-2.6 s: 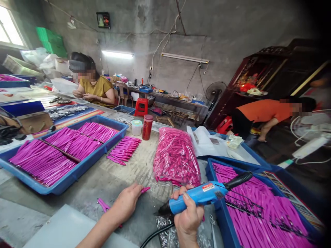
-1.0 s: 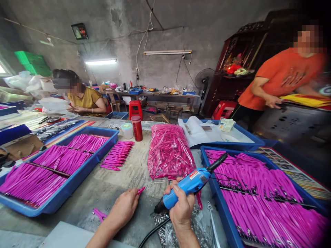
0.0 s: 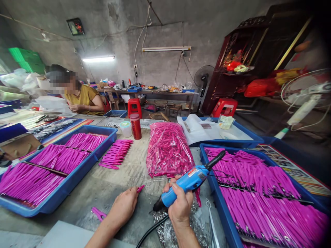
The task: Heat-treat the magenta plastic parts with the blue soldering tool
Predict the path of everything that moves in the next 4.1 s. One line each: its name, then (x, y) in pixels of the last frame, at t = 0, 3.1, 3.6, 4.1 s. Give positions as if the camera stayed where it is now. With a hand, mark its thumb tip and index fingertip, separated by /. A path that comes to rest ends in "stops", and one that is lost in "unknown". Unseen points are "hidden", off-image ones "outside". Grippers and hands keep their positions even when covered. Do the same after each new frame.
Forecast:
blue electric tool with black cord: (186, 184) (166, 155) stops
magenta plastic clip: (140, 189) hidden hidden (140, 181)

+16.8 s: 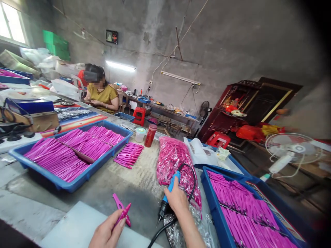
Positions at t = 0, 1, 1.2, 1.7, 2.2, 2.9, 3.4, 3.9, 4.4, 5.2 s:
blue electric tool with black cord: (172, 187) (191, 189) (191, 190) (192, 189) (193, 189) (193, 189) (194, 190) (194, 188) (182, 172) (172, 164)
right hand: (168, 187)/(176, 178) (185, 186)/(186, 183) (186, 185)/(185, 184) (187, 186)/(185, 185) (188, 187)/(185, 186) (188, 186)/(185, 185) (188, 186)/(185, 185) (187, 185)/(185, 184) (172, 169)/(175, 170) (164, 164)/(167, 164)

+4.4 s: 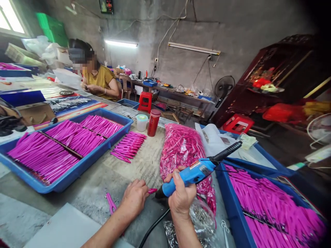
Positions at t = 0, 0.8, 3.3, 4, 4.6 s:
blue electric tool with black cord: (188, 176) (176, 165) hidden (218, 203) (217, 202)
magenta plastic clip: (152, 191) (150, 191) (123, 161) (117, 167) (117, 167)
left hand: (146, 191)/(146, 198) (148, 193)/(147, 197) (120, 160)/(122, 163) (151, 190)/(155, 192) (144, 187)/(145, 191)
right hand: (175, 170)/(180, 169) (164, 163)/(169, 161) unknown

